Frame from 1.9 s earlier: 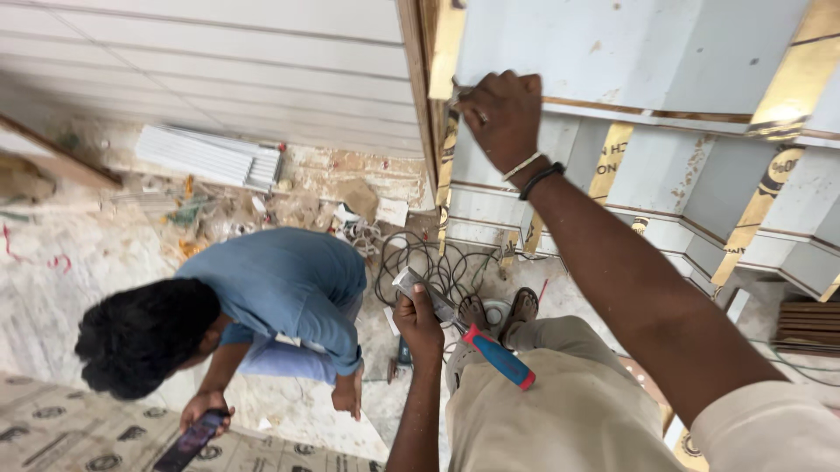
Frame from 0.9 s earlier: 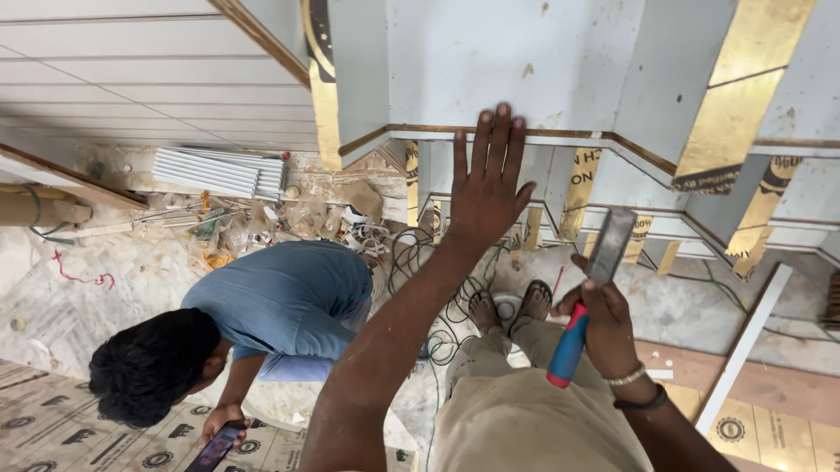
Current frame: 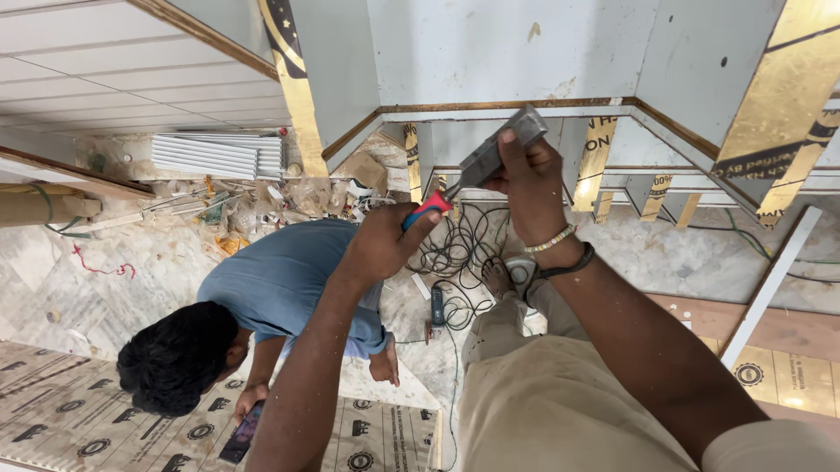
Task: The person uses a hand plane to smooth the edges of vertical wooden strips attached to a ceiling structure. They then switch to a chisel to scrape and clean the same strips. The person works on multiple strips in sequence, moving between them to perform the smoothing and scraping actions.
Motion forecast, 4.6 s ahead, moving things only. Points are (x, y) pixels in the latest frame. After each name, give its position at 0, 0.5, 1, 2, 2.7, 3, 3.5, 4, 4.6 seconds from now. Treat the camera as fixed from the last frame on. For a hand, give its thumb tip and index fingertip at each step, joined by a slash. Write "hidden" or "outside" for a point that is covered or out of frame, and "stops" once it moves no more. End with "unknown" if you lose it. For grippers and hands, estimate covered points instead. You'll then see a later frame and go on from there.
chisel with blue and red handle: (450, 193) (459, 183) (474, 186) (506, 187) (798, 243) (753, 293) (837, 183) outside outside
left hand: (437, 215)/(417, 233) (448, 209)/(422, 221) (457, 209)/(432, 219) (481, 211)/(457, 220) (678, 113)/(652, 19) (664, 132)/(656, 43) (748, 139)/(748, 151) (729, 103)/(726, 130) (734, 114)/(735, 130)
right hand: (507, 132)/(493, 150) (522, 133)/(504, 147) (535, 140)/(518, 154) (579, 145)/(555, 161) (780, 236)/(761, 226) (725, 271)/(732, 241) (801, 198)/(821, 119) (798, 164)/(778, 99) (804, 153)/(775, 93)

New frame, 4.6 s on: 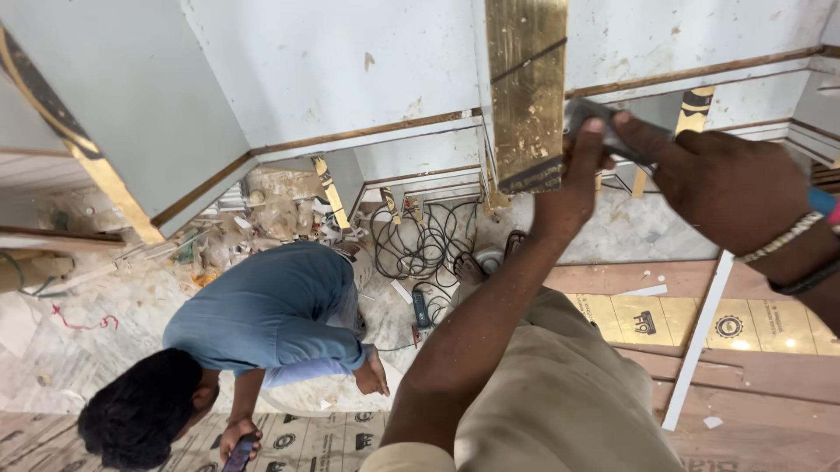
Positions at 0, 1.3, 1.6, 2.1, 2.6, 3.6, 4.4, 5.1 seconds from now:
chisel with blue and red handle: (702, 157) (715, 168) (708, 159) (627, 234) (464, 317) (540, 297) (676, 251) (631, 247)
left hand: (603, 129)/(613, 140) (589, 139)/(596, 140) (575, 134)/(579, 132) (554, 203)/(571, 205) (417, 309)/(429, 308) (506, 277)/(508, 281) (561, 93)/(552, 92) (557, 98)/(556, 80)
right hand: (666, 167)/(621, 114) (657, 176)/(609, 122) (653, 169)/(601, 120) (644, 251)/(632, 184) (539, 104)/(540, 103) (701, 75)/(675, 100) (692, 228)/(658, 237) (648, 223)/(621, 224)

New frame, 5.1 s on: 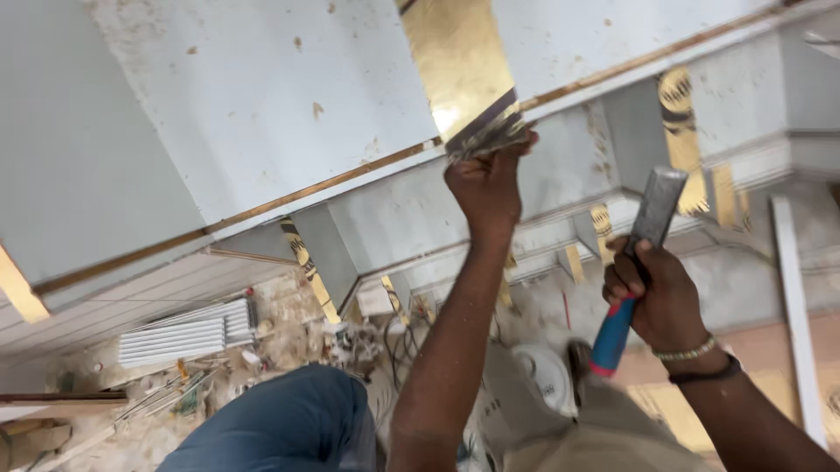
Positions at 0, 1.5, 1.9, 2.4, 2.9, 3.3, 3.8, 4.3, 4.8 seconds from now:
chisel with blue and red handle: (634, 273) (713, 244) (594, 242) (544, 237) (545, 237) (545, 240) (552, 241) (565, 229) (568, 228)
left hand: (516, 134)/(513, 120) (674, 303)/(671, 292) (572, 288)/(609, 296) (529, 276)/(557, 291) (537, 277)/(557, 292) (534, 273)/(554, 292) (541, 278)/(559, 295) (552, 260)/(570, 278) (556, 258)/(574, 277)
right hand: (645, 244)/(618, 251) (743, 218)/(709, 200) (629, 159)/(585, 149) (572, 149)/(537, 142) (564, 154)/(532, 155) (566, 160)/(534, 161) (581, 160)/(545, 160) (590, 151)/(555, 153) (600, 135)/(565, 138)

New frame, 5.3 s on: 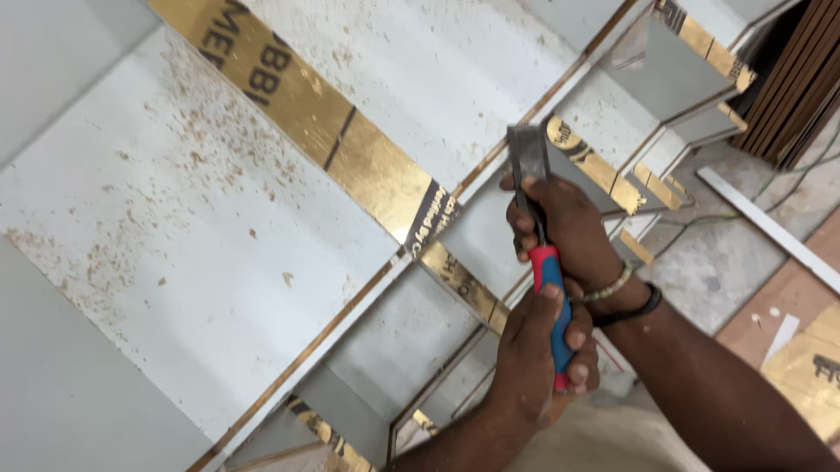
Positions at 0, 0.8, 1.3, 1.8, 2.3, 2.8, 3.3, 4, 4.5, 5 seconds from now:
chisel with blue and red handle: (543, 252) (565, 238) (573, 215) (588, 187) (756, 246) outside (837, 254) (703, 389) (688, 347) (649, 304)
left hand: (547, 293)/(572, 308) (572, 272)/(595, 286) (578, 253)/(599, 271) (596, 220)/(617, 236) (660, 77)/outside unknown
right hand: (533, 181)/(506, 195) (559, 158)/(529, 171) (567, 152)/(536, 162) (587, 120)/(557, 130) (775, 178)/(740, 180) outside (824, 202)/(789, 212) (687, 387)/(672, 378) (676, 353)/(665, 352) (644, 315)/(623, 308)

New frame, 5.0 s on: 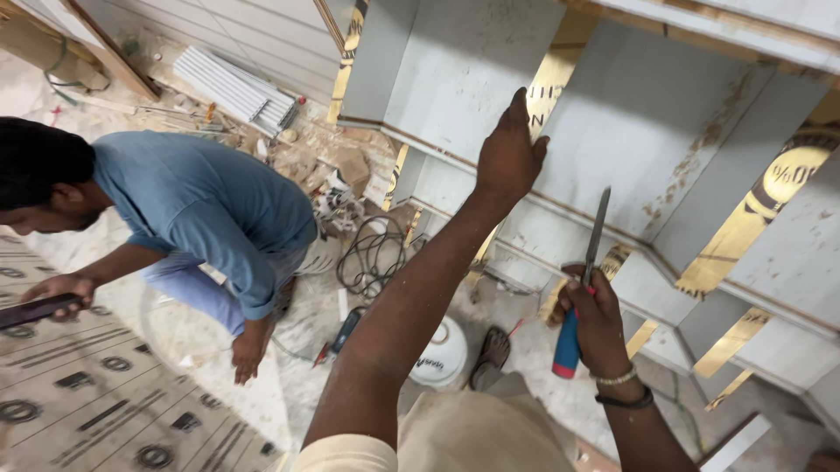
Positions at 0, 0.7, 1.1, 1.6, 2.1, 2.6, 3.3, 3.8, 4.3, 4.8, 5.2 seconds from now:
chisel with blue and red handle: (583, 286) (510, 239) (515, 232) (504, 265) (430, 378) outside outside outside hidden hidden hidden
left hand: (546, 138)/(516, 86) (504, 153)/(501, 126) (504, 155)/(503, 124) (455, 220)/(457, 201) outside unknown
right hand: (570, 284)/(565, 269) (503, 238)/(522, 202) (506, 233)/(526, 196) (492, 274)/(520, 237) (420, 388)/(409, 333) outside outside outside outside outside outside

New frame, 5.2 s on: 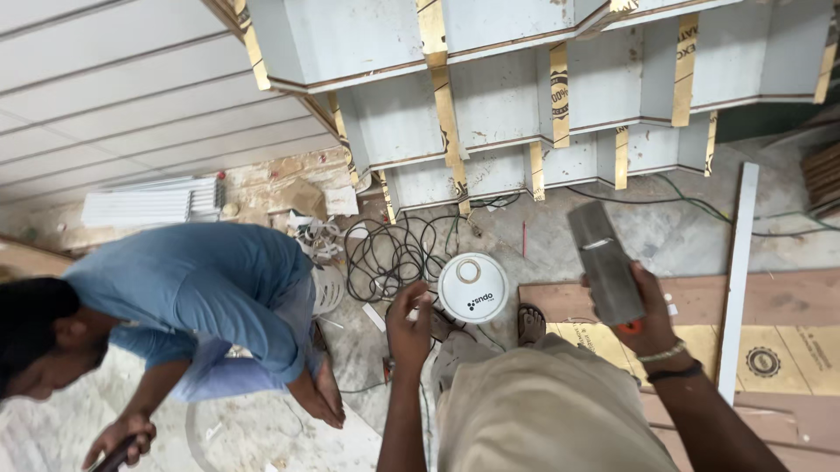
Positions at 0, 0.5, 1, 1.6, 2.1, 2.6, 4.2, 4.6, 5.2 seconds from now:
metal hand plane with red handles: (606, 266) (598, 210) (508, 116) (492, 1) outside outside outside outside outside
left hand: (426, 297)/(421, 286) (429, 158)/(431, 148) (435, 15)/(433, 9) outside outside outside outside outside outside
right hand: (641, 267)/(599, 262) (598, 182)/(585, 177) (524, 66)/(518, 87) outside outside outside outside outside outside

